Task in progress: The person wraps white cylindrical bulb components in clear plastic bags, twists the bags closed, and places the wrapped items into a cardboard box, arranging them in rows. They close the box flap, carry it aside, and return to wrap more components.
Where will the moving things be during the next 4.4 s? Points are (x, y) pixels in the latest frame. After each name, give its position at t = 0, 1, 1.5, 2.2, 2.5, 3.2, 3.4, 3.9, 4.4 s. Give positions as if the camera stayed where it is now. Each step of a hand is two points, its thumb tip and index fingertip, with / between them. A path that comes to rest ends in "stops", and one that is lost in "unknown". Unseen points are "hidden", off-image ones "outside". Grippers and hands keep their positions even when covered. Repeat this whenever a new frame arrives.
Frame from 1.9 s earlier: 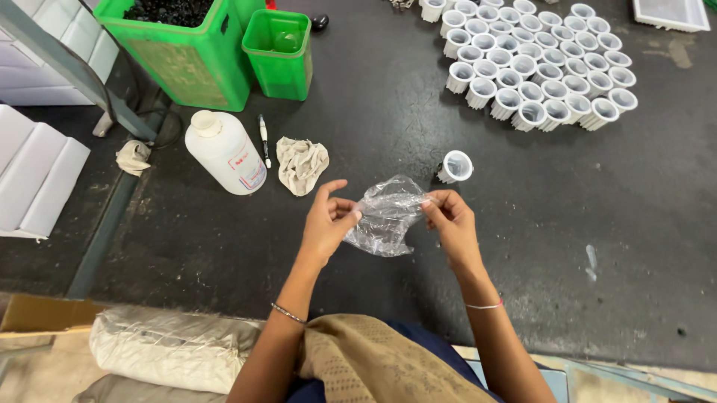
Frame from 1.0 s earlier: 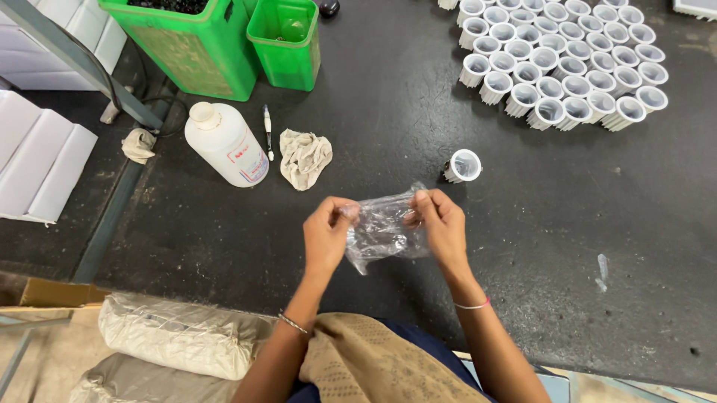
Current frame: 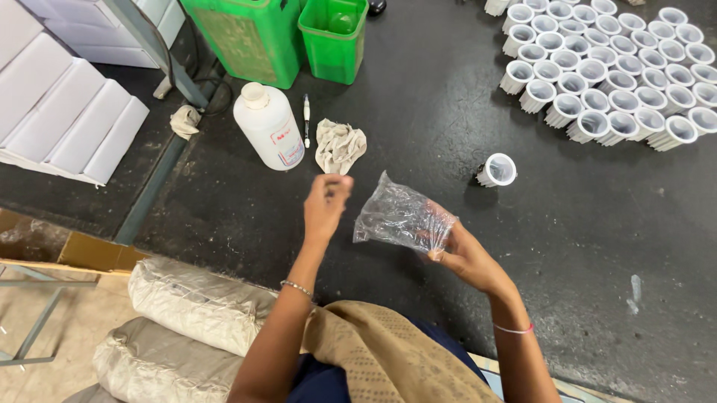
clear plastic bag: (401, 217) (387, 200) (409, 214) (368, 197) (365, 200) (376, 203) (375, 197) (383, 194) (375, 209)
white ribbed bulb component: (496, 171) (496, 171) (496, 171) (496, 171) (496, 171) (419, 232) (422, 221) (414, 207) (384, 220)
left hand: (351, 182)/(340, 179) (341, 185)/(343, 193) (369, 200)/(366, 205) (403, 229)/(388, 180) (402, 237)/(397, 191) (406, 215)/(401, 211) (411, 217)/(407, 215) (427, 229)/(426, 225) (435, 236)/(433, 231)
right hand: (425, 255)/(428, 204) (449, 222)/(441, 201) (394, 238)/(409, 183) (396, 251)/(413, 194) (461, 206)/(464, 188) (432, 221)/(423, 228) (435, 221)/(423, 223) (434, 227)/(423, 219) (423, 237)/(410, 231)

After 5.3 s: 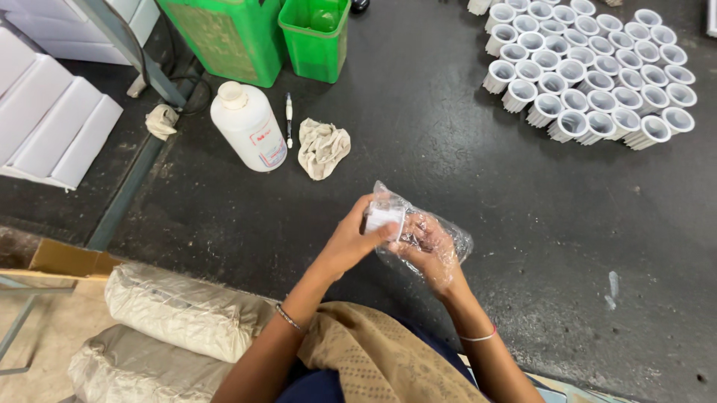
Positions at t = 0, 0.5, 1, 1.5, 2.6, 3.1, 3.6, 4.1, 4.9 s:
clear plastic bag: (417, 228) (376, 210) (413, 234) (382, 228) (395, 244) (491, 240) (632, 276) outside outside
white ribbed bulb component: (384, 221) (351, 209) (393, 233) (384, 232) (400, 249) (493, 248) (634, 282) outside outside
left hand: (389, 225)/(387, 205) (358, 210)/(352, 194) (409, 245)/(401, 221) (389, 233)/(384, 217) (384, 238)/(395, 242) (371, 234)/(368, 224) (349, 231)/(347, 222) (336, 227)/(336, 222) (365, 224)/(365, 221)
right hand: (394, 249)/(398, 224) (408, 265)/(452, 196) (435, 226)/(434, 218) (380, 260)/(392, 234) (416, 255)/(420, 226) (476, 258)/(504, 238) (657, 290)/(705, 305) (602, 277)/(627, 274) outside/(477, 395)

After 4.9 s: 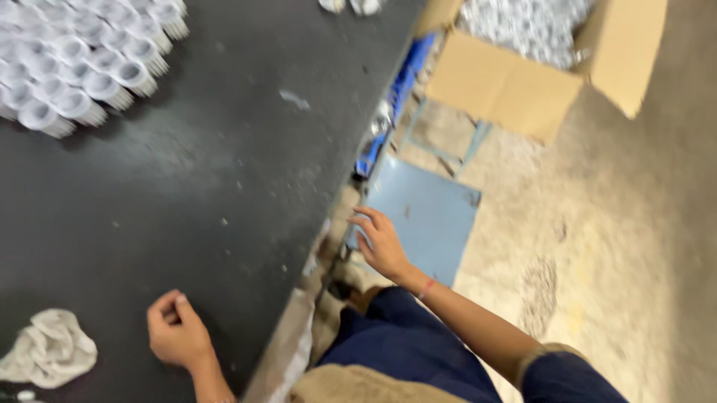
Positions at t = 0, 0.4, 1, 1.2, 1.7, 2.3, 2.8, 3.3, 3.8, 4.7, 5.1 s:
plastic-wrapped white bulb component: (366, 4) (366, 4) (366, 4) (366, 4) (366, 4) (366, 4) (366, 4) (366, 4) (357, 1) (470, 23) (481, 71)
plastic-wrapped white bulb component: outside outside outside outside outside outside outside outside outside (484, 16) (490, 54)
plastic-wrapped white bulb component: outside outside outside outside outside outside outside outside outside (528, 32) (509, 78)
large open cardboard box: (532, 45) (532, 45) (532, 45) (532, 45) (532, 45) (516, 31) (524, 12) outside stops
left hand: (179, 297)/(176, 296) (189, 302)/(181, 296) (300, 229)/(256, 234) (330, 210)/(274, 214) (320, 207)/(270, 226) (338, 206)/(287, 215) (354, 146)/(300, 162) outside outside (487, 15)/(473, 8) (489, 69)/(489, 56)
right hand: (359, 235)/(351, 219) (492, 366)/(500, 375) (569, 302)/(566, 300) (598, 267)/(596, 264) (573, 111)/(585, 84) (536, 112)/(536, 105) (539, 114)/(533, 111) (544, 65)/(521, 68) outside (537, 25)/(514, 36) (514, 73)/(506, 75)

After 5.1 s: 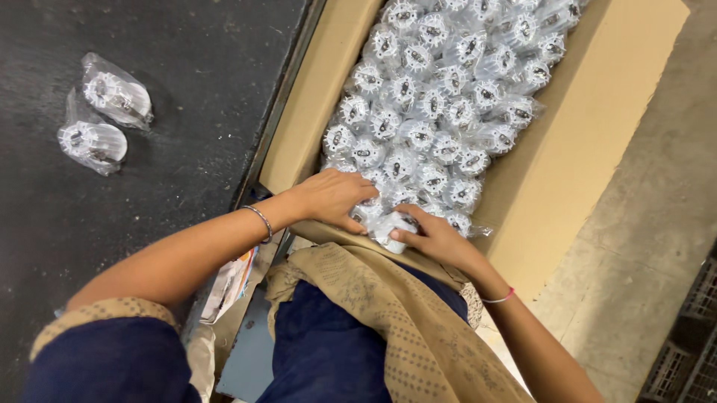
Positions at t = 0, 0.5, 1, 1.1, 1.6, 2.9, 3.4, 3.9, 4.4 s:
clear plastic bag: (91, 138) (91, 138) (91, 138) (91, 138) (91, 138) (77, 152) (189, 170) (298, 208) (397, 242)
white ribbed bulb component: (92, 143) (92, 143) (92, 143) (92, 143) (92, 143) (78, 155) (189, 170) (299, 208) (397, 242)
plastic-wrapped white bulb component: (117, 95) (117, 95) (117, 95) (117, 95) (117, 95) (115, 92) (194, 128) (444, 254) (434, 257)
plastic-wrapped white bulb component: (393, 231) (389, 224) (387, 222) (384, 224) (379, 226) hidden hidden hidden hidden
left hand: (361, 232)/(369, 199) (352, 229)/(374, 198) (337, 226)/(367, 196) (321, 219)/(355, 194) (321, 206)/(336, 197) (155, 96)/(73, 78) (214, 152)/(175, 128) (441, 280)/(441, 238) (393, 259)/(418, 227)
right hand: (395, 236)/(397, 211) (380, 236)/(392, 203) (386, 243)/(387, 203) (388, 242)/(387, 204) (379, 244)/(378, 212) (441, 216)/(440, 196) (470, 223)/(470, 203) (443, 288)/(438, 219) (435, 270)/(431, 230)

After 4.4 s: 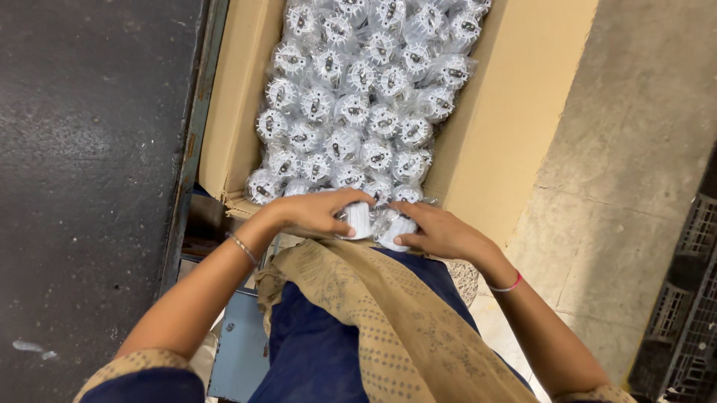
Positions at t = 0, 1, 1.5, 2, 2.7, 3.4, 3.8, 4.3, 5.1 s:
left hand: (354, 238)/(377, 202) (356, 223)/(375, 214) (369, 218)/(375, 213) (341, 179)/(352, 137) (387, 204)/(403, 165) (417, 132)/(416, 88) (413, 133)/(412, 95) (367, 183)/(351, 157) (432, 220)/(416, 203)
right hand: (398, 243)/(391, 202) (398, 236)/(398, 215) (396, 231)/(395, 214) (410, 218)/(412, 192) (400, 240)/(400, 198) (402, 241)/(400, 202) (400, 238)/(400, 201) (401, 219)/(404, 216) (416, 174)/(415, 168)

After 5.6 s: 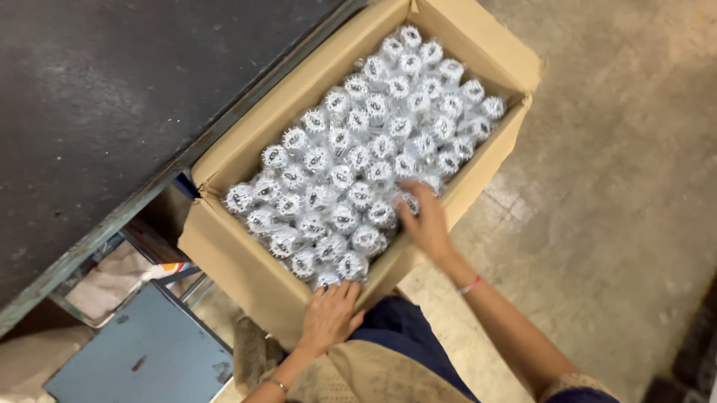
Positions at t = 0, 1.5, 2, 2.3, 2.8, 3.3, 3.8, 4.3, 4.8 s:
left hand: (363, 316)/(356, 290) (360, 284)/(355, 276) (362, 294)/(360, 277) (317, 265)/(313, 256) (306, 214)/(298, 196) (335, 196)/(320, 170) (343, 204)/(328, 175) (311, 216)/(280, 187) (281, 278)/(232, 266)
right hand: (398, 203)/(405, 188) (339, 139)/(347, 101) (285, 254)/(270, 220) (287, 253)/(269, 223) (322, 205)/(316, 192) (325, 196)/(319, 161) (343, 158)/(357, 123) (366, 130)/(375, 113) (377, 120)/(400, 96)

